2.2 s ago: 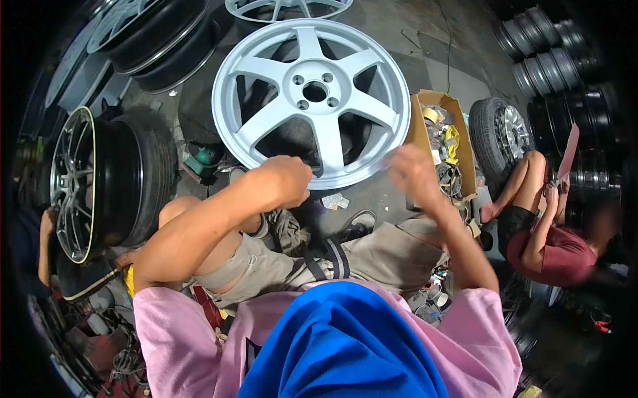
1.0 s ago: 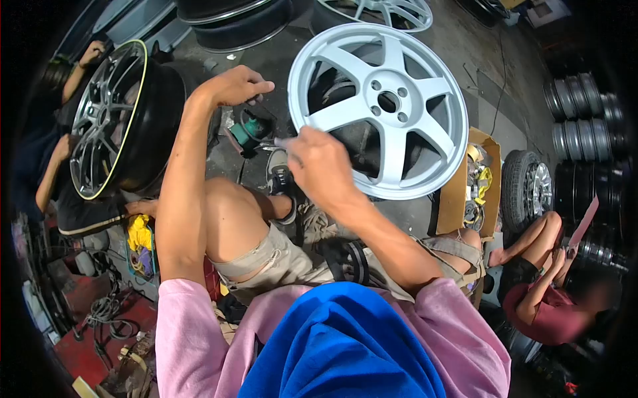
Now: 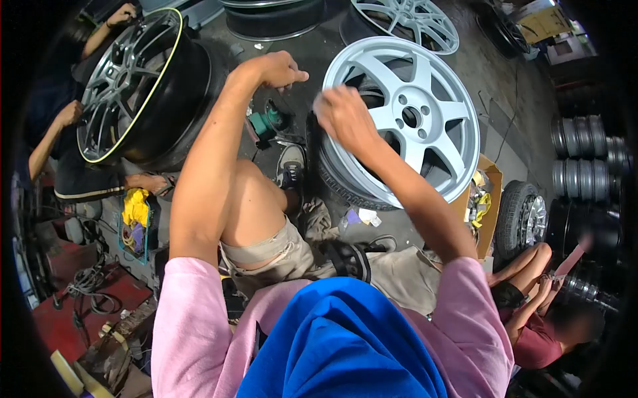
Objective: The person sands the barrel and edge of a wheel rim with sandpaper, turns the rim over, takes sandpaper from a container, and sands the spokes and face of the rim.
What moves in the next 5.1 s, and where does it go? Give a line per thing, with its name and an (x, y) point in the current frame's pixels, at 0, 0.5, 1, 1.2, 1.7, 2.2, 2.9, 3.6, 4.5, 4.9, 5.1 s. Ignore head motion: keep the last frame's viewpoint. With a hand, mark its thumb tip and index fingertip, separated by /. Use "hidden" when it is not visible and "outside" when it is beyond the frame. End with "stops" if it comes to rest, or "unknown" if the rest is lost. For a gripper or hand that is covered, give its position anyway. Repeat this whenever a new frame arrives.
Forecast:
pale blue six-spoke wheel rim: (408, 118) (408, 118) (410, 120) (409, 119) (413, 117) (414, 115) (414, 115) (416, 119) (425, 126) (410, 119) (410, 120)
purple sandpaper piece: (319, 103) (377, 206) hidden hidden hidden hidden hidden (490, 168) (475, 182) (481, 174) (478, 176)
left hand: (306, 77)/(289, 84) (322, 74)/(305, 84) (343, 59)/(326, 71) (346, 54)/(328, 61) (345, 51)/(333, 62) (337, 52)/(324, 58) (325, 50)/(312, 63) (344, 62)/(327, 55) (383, 56)/(366, 48) (346, 51)/(330, 44) (350, 52)/(330, 48)
right hand: (322, 118)/(320, 106) (382, 221)/(383, 204) (478, 151)/(479, 152) (473, 115)/(475, 117) (436, 58)/(436, 57) (472, 103)/(473, 105) (352, 75)/(351, 68) (490, 167)/(491, 164) (478, 181)/(479, 178) (479, 174)/(481, 169) (476, 179)/(480, 170)

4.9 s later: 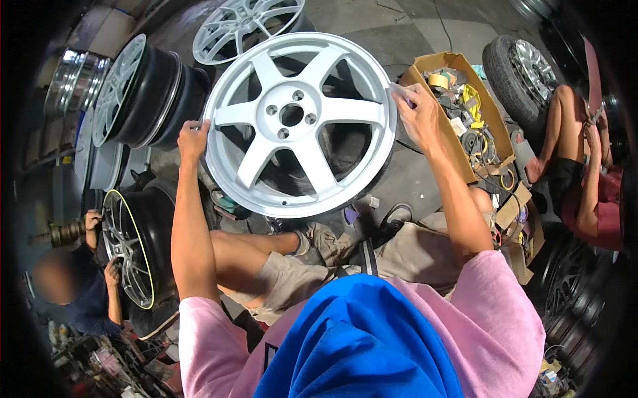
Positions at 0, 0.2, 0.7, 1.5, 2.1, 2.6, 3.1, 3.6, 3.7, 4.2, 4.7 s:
pale blue six-spoke wheel rim: (292, 117) (292, 118) (290, 120) (290, 121) (295, 116) (305, 117) stops
purple sandpaper piece: (399, 95) (392, 102) (349, 102) (346, 113) (350, 89) (320, 154) (311, 149) (309, 185) (310, 191) (294, 163) (301, 198)
left hand: (208, 121)/(199, 125) (211, 119)/(202, 127) (216, 151)/(207, 161) (213, 137)/(204, 136) (218, 147)/(211, 153) (227, 119)/(216, 120) stops
right hand: (395, 97)/(396, 89) (392, 107)/(388, 95) (350, 105)/(348, 96) (343, 109)/(349, 118) (344, 91)/(347, 86) (326, 160)/(310, 147) (314, 154)/(298, 144) (316, 195)/(297, 184) (316, 205)/(298, 194) (302, 174)/(288, 160) (302, 202)/(293, 185)

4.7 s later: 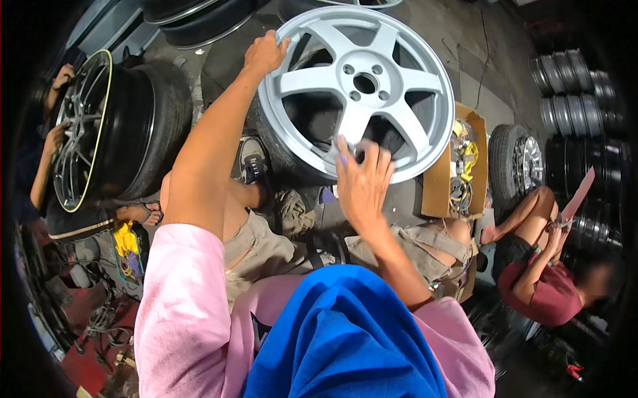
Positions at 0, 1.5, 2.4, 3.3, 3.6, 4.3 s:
purple sandpaper piece: (343, 155) (379, 116) (355, 151) (328, 166) (372, 181) (335, 159)
right hand: (341, 159)/(344, 138) (377, 120)/(373, 107) (362, 164)/(350, 145) (337, 171)/(326, 161) (372, 184)/(363, 178) (345, 172)/(332, 155)

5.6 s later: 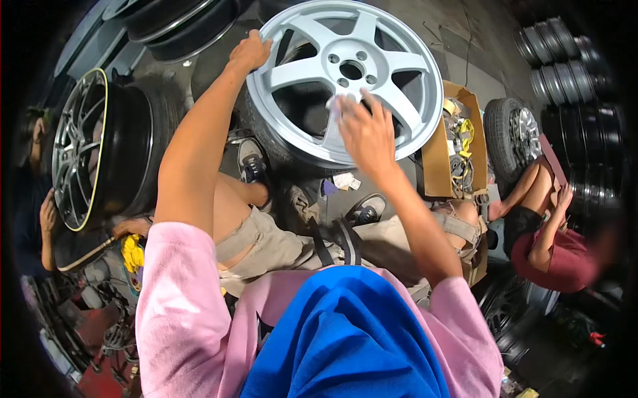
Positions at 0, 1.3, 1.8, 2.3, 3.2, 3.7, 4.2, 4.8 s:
purple sandpaper piece: (339, 104) (361, 92) (402, 119) (365, 123) (347, 133) (364, 141) (366, 95) (350, 137)
left hand: (272, 40)/(255, 38) (332, 103)/(309, 96) (341, 128)/(316, 117) (352, 106)/(315, 110) (325, 91)/(296, 91) (288, 59)/(275, 53) (296, 70)/(278, 62) (295, 74)/(277, 64)
right hand: (343, 122)/(342, 110) (366, 106)/(363, 93) (413, 116)/(395, 115) (354, 132)/(357, 123) (336, 140)/(351, 135) (346, 145)/(359, 140) (347, 101)/(367, 102) (347, 137)/(343, 120)

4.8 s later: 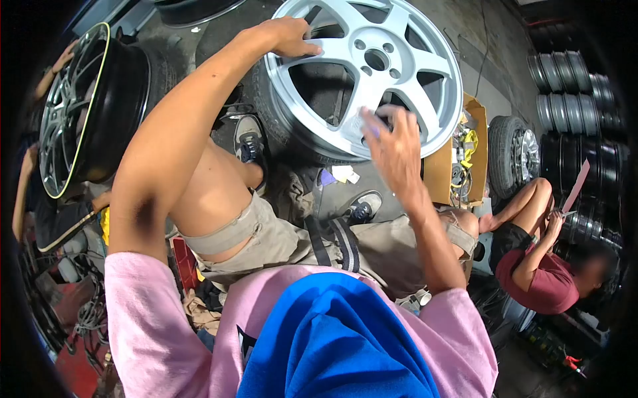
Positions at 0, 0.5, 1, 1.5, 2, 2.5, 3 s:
purple sandpaper piece: (371, 128) (363, 126) (369, 96) (359, 151) (412, 164) (430, 156) (430, 171)
left hand: (318, 52)/(299, 38) (322, 73)/(302, 48) (317, 74)/(300, 41) (312, 71)/(299, 43) (311, 60)/(299, 40) (318, 145)/(318, 139) (292, 67)/(290, 63)
right hand: (367, 128)/(366, 109) (359, 129)/(362, 113) (362, 102)/(373, 91) (353, 155)/(351, 134) (406, 168)/(404, 148) (429, 162)/(432, 145) (427, 177)/(428, 171)

